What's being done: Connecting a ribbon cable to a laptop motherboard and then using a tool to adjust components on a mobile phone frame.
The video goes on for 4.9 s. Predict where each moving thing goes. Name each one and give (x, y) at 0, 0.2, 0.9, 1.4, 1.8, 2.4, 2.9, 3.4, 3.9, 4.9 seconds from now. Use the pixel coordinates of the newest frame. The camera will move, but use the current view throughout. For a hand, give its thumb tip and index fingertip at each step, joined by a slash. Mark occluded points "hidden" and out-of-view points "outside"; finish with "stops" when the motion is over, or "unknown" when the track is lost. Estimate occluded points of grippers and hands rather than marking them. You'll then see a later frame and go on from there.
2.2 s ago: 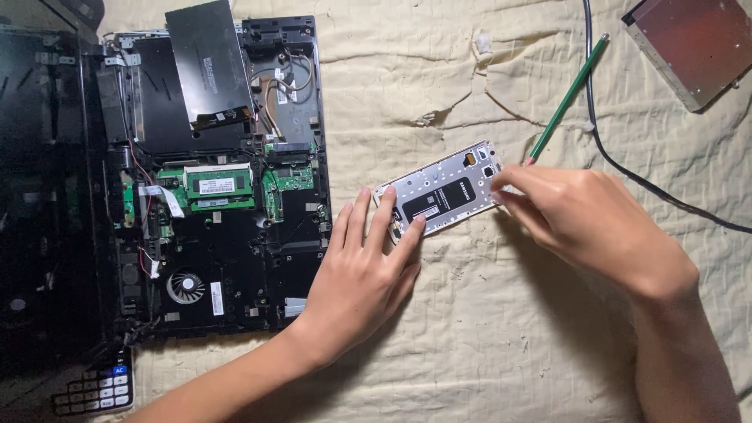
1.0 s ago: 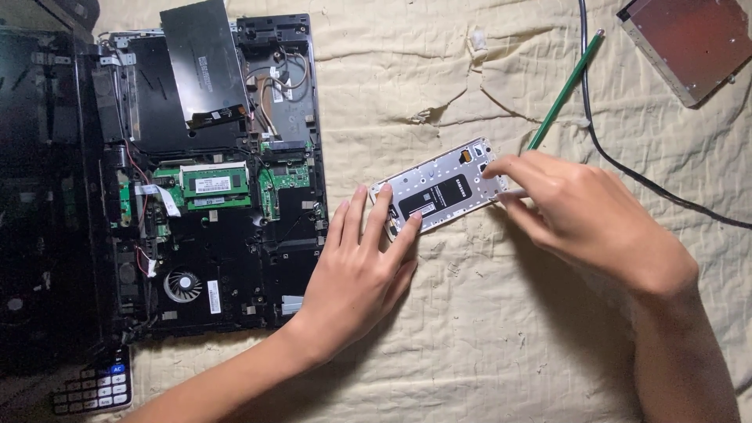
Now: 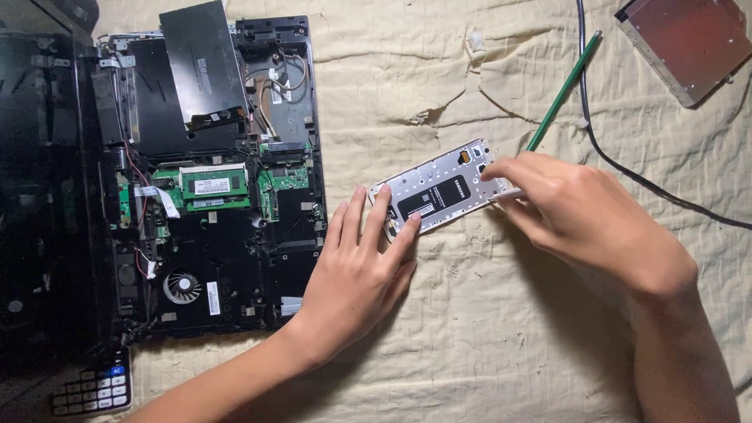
small white screwdriver: (512, 194) (530, 189) (537, 181) (522, 182) (525, 177) (527, 186) (531, 182) (531, 190) (532, 182) (531, 180)
right hand: (501, 209)/(488, 177) (523, 212)/(502, 178) (521, 191)/(512, 169) (510, 198)/(499, 177) (511, 185)/(515, 181) (514, 194)/(511, 181) (513, 188)/(510, 173) (519, 193)/(499, 161) (512, 192)/(507, 175) (523, 190)/(504, 159)

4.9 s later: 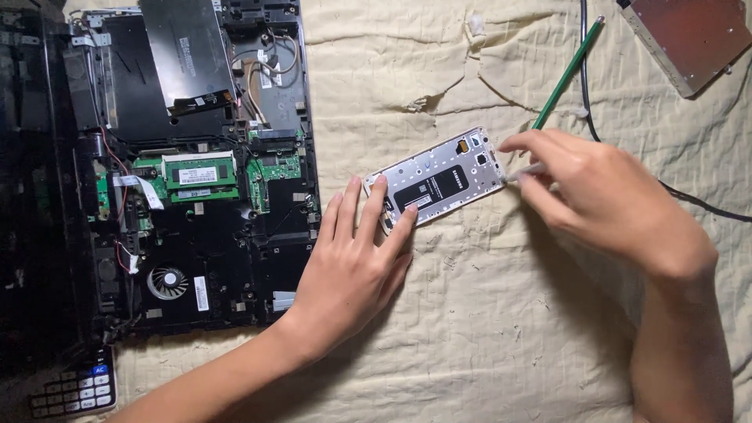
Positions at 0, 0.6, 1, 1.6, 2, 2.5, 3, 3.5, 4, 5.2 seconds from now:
small white screwdriver: (531, 170) (522, 126) (519, 125) (503, 102) (506, 107) (491, 117) (496, 111) (494, 110) (502, 108) (505, 113)
right hand: (522, 181)/(503, 149) (509, 122)/(501, 116) (505, 115)/(500, 121) (480, 109)/(471, 74) (487, 104)/(484, 87) (472, 99)/(487, 106) (487, 109)/(472, 76) (476, 108)/(480, 92) (476, 108)/(485, 87) (489, 105)/(483, 90)

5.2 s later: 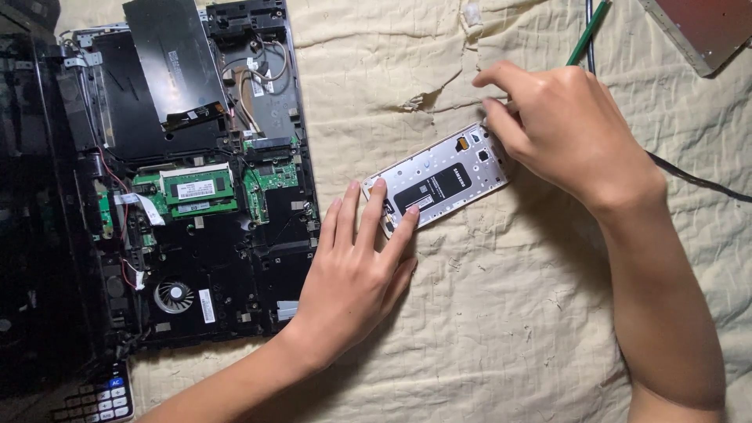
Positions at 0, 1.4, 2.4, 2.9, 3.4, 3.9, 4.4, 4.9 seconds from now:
small white screwdriver: (508, 108) (492, 114) (510, 103) stops
right hand: (491, 100)/(483, 85) (480, 107)/(467, 82) (490, 102)/(482, 78) (484, 105)/(487, 84) (496, 108)/(487, 90) (494, 109)/(487, 97) (491, 112)/(487, 105) (492, 109)/(486, 103)

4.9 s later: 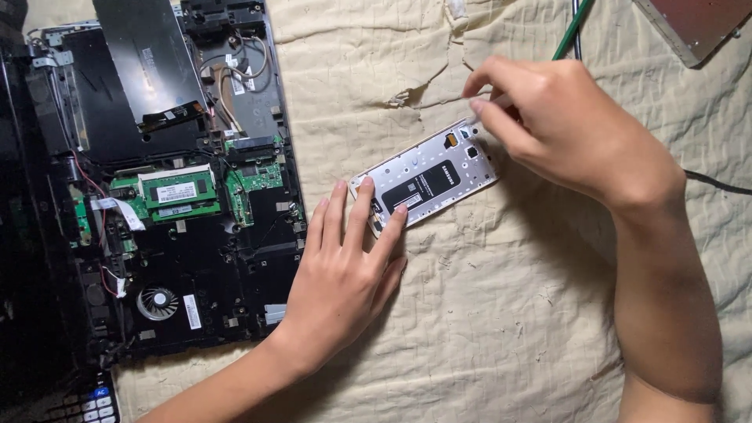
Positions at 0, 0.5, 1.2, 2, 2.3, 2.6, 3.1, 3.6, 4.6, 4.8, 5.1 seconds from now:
small white screwdriver: (493, 102) (475, 107) (472, 115) (468, 111) (466, 113) (471, 116) (481, 106) (475, 116) (439, 131) stops
right hand: (476, 104)/(471, 98) (460, 109)/(462, 110) (455, 121)/(446, 96) (455, 112)/(448, 95) (458, 113)/(449, 90) (459, 117)/(454, 100) (456, 102)/(468, 107) (457, 110)/(460, 100) (428, 127)/(429, 116) stops

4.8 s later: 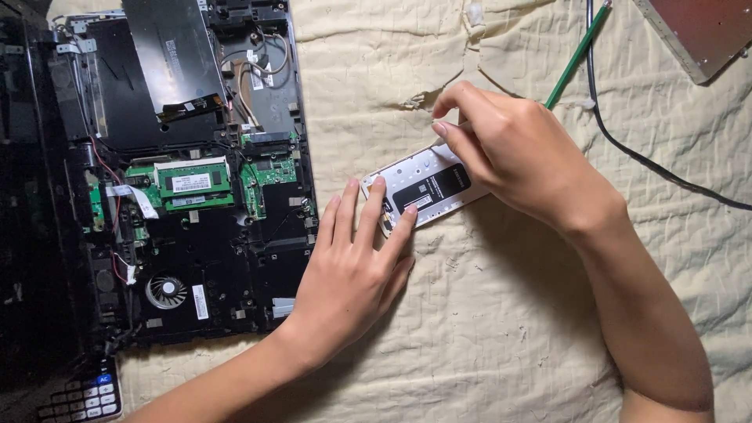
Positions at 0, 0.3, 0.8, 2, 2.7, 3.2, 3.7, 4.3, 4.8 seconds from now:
right hand: (441, 128)/(445, 120) (440, 130)/(443, 120) (434, 132)/(440, 126) (438, 143)/(410, 119) (425, 121)/(443, 104) (432, 130)/(428, 101) (431, 135)/(424, 105) (432, 135)/(427, 109) (432, 138)/(427, 117)

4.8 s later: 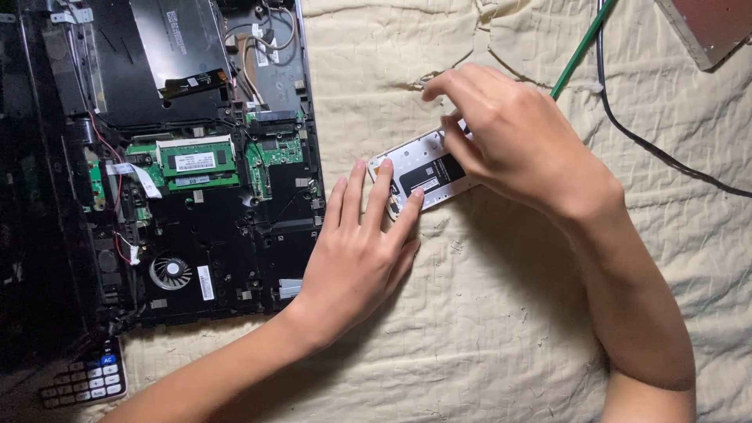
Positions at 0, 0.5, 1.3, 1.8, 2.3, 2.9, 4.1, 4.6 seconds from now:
small white screwdriver: (455, 118) (458, 114) (459, 115) (443, 123) (435, 126) (434, 130) hidden (424, 136)
right hand: (442, 120)/(438, 98) (445, 110)/(443, 95) (447, 114)/(441, 97) (435, 115)/(433, 105) (424, 122)/(428, 109) (429, 120)/(425, 109) (421, 123)/(390, 86) (415, 116)/(408, 93)

